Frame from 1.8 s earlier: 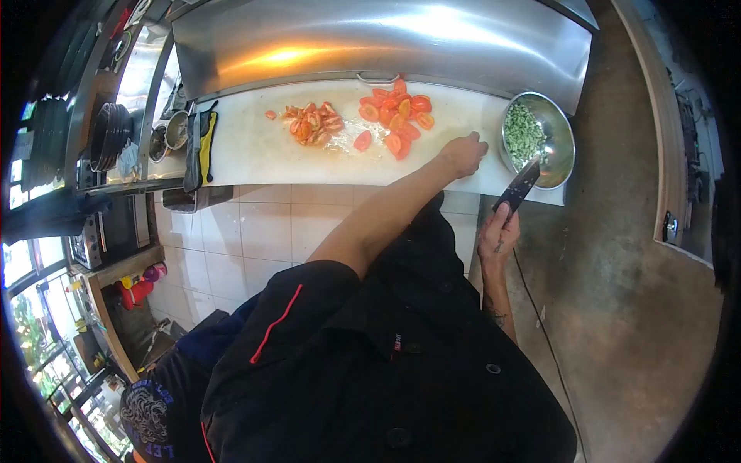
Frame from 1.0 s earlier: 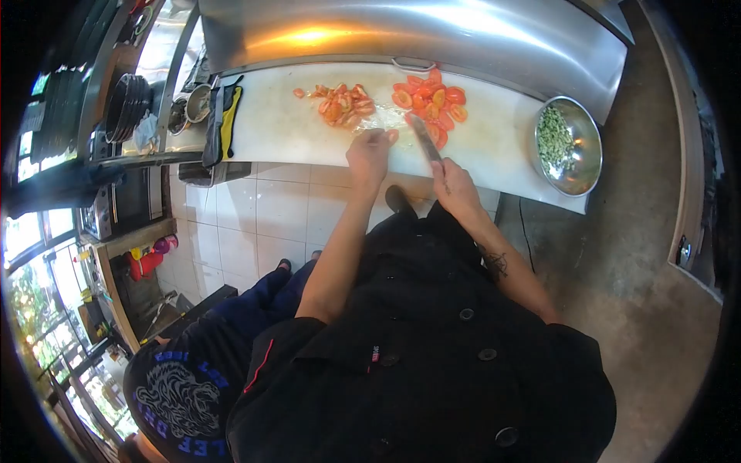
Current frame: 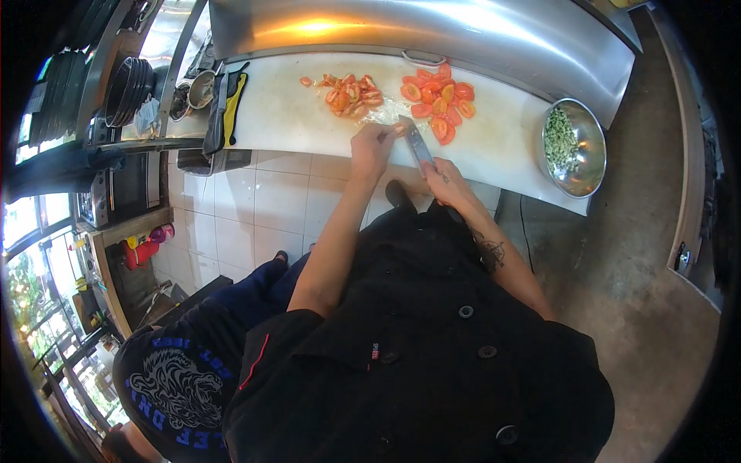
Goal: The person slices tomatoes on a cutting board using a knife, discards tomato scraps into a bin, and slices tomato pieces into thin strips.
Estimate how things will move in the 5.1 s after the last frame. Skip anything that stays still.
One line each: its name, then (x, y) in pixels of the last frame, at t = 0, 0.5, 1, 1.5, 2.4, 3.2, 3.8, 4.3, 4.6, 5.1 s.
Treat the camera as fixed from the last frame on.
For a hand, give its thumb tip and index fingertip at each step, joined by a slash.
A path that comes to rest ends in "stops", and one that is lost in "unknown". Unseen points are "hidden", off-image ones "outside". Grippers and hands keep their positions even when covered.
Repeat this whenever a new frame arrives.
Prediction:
black-handled chef's knife: (418, 145) (411, 149) (403, 153) (429, 138) (411, 123) (406, 113) (402, 106) (391, 95) (375, 88) (365, 110)
grey waste bin: (211, 162) (211, 162) (211, 162) (211, 162) (211, 162) (201, 157) (296, 178) (323, 179) stops
left hand: (397, 133)/(392, 131) (394, 133)/(385, 131) (376, 130)/(372, 126) (370, 119)/(371, 111) (249, 197)/(240, 202) (222, 166)/(221, 164) (329, 196)/(330, 189) (312, 175)/(303, 173) (323, 85)/(303, 66) (351, 93)/(334, 80)
right hand: (423, 158)/(428, 175) (414, 161)/(422, 177) (409, 174)/(419, 182) (429, 165)/(434, 164) (413, 149)/(415, 142) (381, 182)/(392, 176) (401, 133)/(410, 132) (403, 118)/(399, 101) (390, 113)/(388, 104) (369, 118)/(365, 111)

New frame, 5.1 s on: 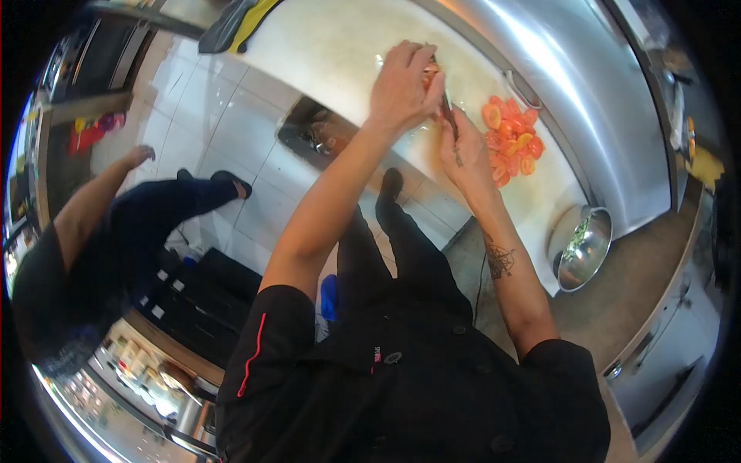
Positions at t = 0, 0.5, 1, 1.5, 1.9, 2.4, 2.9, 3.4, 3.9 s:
black-handled chef's knife: (447, 110) (394, 106) (325, 124) (447, 78) (374, 100) (327, 133) (467, 147) (343, 149) (348, 128)
pile of tomato scraps: (430, 74) (392, 78) (336, 146) stops
left hand: (444, 79)/(434, 51) (388, 84)/(369, 65) (312, 140)/(305, 129) (305, 130)/(301, 125) (302, 135)/(304, 122) (277, 179)/(279, 171) (290, 176)/(293, 170) (290, 173)/(294, 166) (289, 184)/(291, 177)
right hand: (448, 123)/(444, 110) (406, 137)/(397, 121) (356, 157)/(350, 131) (461, 118)/(464, 95) (404, 143)/(400, 114) (365, 167)/(358, 143) (462, 181)/(474, 157) (370, 181)/(365, 152) (364, 166)/(367, 142)

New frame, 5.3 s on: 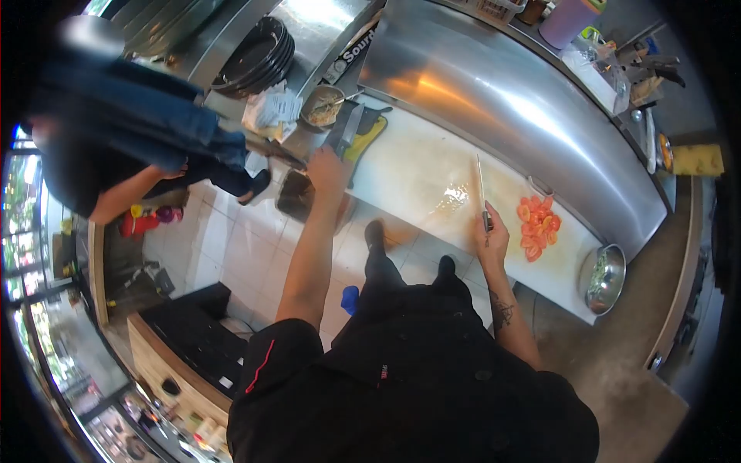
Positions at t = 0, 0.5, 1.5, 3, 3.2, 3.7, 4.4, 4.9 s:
black-handled chef's knife: (482, 194) (473, 181) (527, 222) (500, 215) (502, 213) (508, 218) (533, 246) (566, 282)
slim dark-handled knife: (350, 130) (374, 134) (385, 139) (369, 137) (370, 136) (364, 148) stops
grey and yellow cloth: (355, 139) (353, 129) (422, 173) (453, 184) (453, 184) (460, 162) (397, 151) (397, 151)
left hand: (344, 160)/(328, 153) (367, 162)/(362, 155) (422, 199)/(427, 172) (375, 162)/(360, 144) (372, 159)/(358, 142) (458, 205)/(468, 182) (438, 198)/(438, 178) (493, 232)/(495, 221)
right hand: (480, 216)/(484, 205) (467, 207)/(478, 195) (511, 247)/(521, 236) (494, 246)/(504, 232) (493, 243)/(504, 229) (495, 246)/(508, 236) (517, 272)/(528, 259) (556, 300)/(562, 287)

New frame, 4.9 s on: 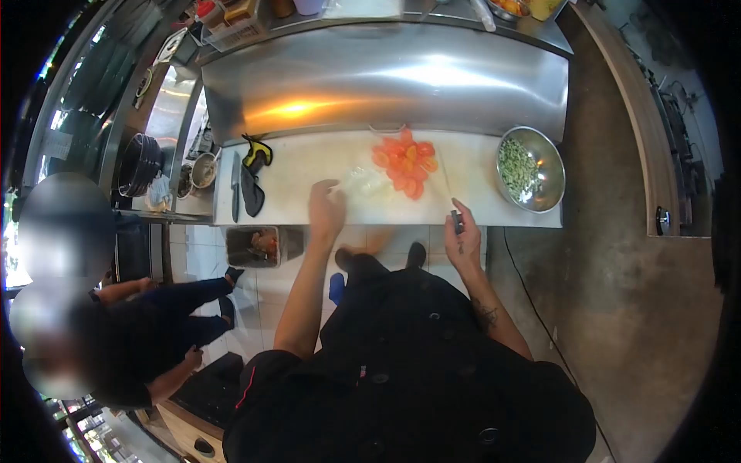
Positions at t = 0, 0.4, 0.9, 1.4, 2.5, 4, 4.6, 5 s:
black-handled chef's knife: (449, 194) (483, 200) (462, 176) (409, 168) (464, 197) (451, 187) (411, 182) (475, 184)
grey and yellow cloth: (254, 176) (254, 176) (254, 176) (271, 170) (260, 183) stops
tomato piece: hidden hidden hidden hidden hidden (375, 193) (375, 188) (449, 193)
left hand: (338, 192)/(334, 182) (425, 167)/(425, 158) (335, 183)/(326, 174) (266, 169)/(265, 177) (332, 164)/(323, 158) (374, 194)/(374, 192) (374, 197)/(376, 190) (443, 204)/(448, 199)
right hand: (447, 218)/(452, 202) (481, 218)/(477, 219) (468, 201)/(464, 193) (414, 192)/(411, 170) (465, 223)/(473, 217) (462, 208)/(465, 203) (421, 203)/(428, 196) (480, 206)/(486, 201)

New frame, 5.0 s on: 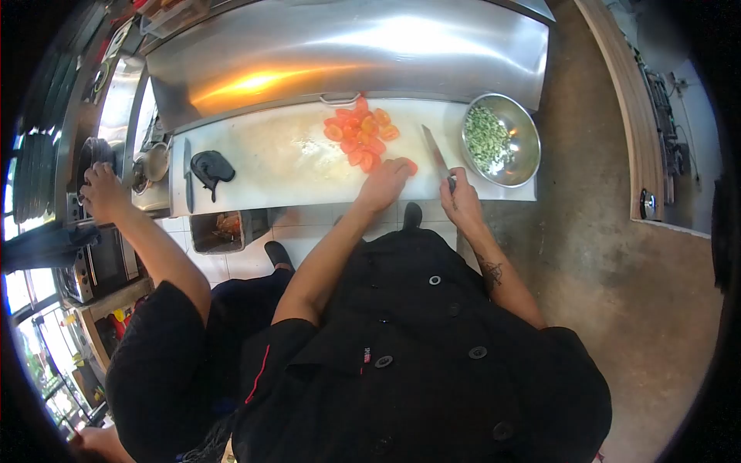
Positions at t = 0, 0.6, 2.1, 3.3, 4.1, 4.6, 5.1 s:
black-handled chef's knife: (438, 156) (426, 168) (419, 159) (427, 170) stops
right hand: (443, 181)/(450, 175) (442, 194)/(445, 188) (430, 184)/(433, 183) (437, 194)/(444, 196) (433, 192)/(437, 191) (434, 202)/(436, 199) (435, 198)/(436, 197)

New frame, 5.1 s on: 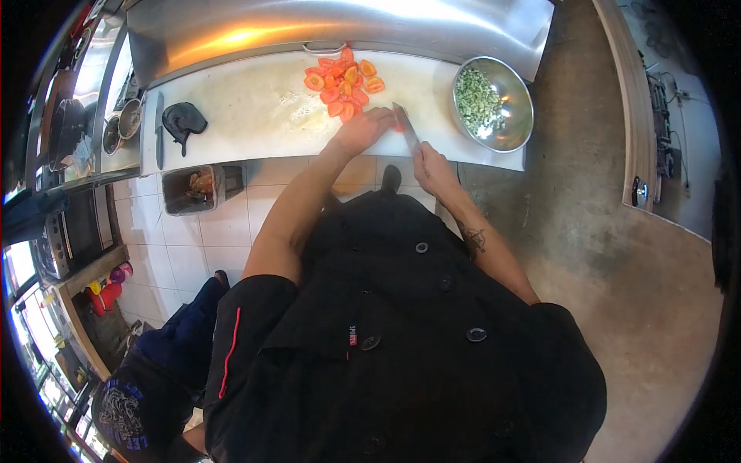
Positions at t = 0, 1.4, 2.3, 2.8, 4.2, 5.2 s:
black-handled chef's knife: (408, 130) (405, 117) (397, 121) (399, 119) (404, 137) (442, 146)
left hand: (385, 127)/(396, 123) (385, 128)/(393, 124) (386, 130)/(394, 125) (386, 129)/(390, 126) (388, 112)/(401, 100) (381, 107)/(380, 92)
right hand: (419, 156)/(420, 156) (410, 139)/(415, 142) (403, 145)/(409, 146) (408, 140)/(414, 143) (416, 157)/(425, 153) (444, 164)/(451, 164)

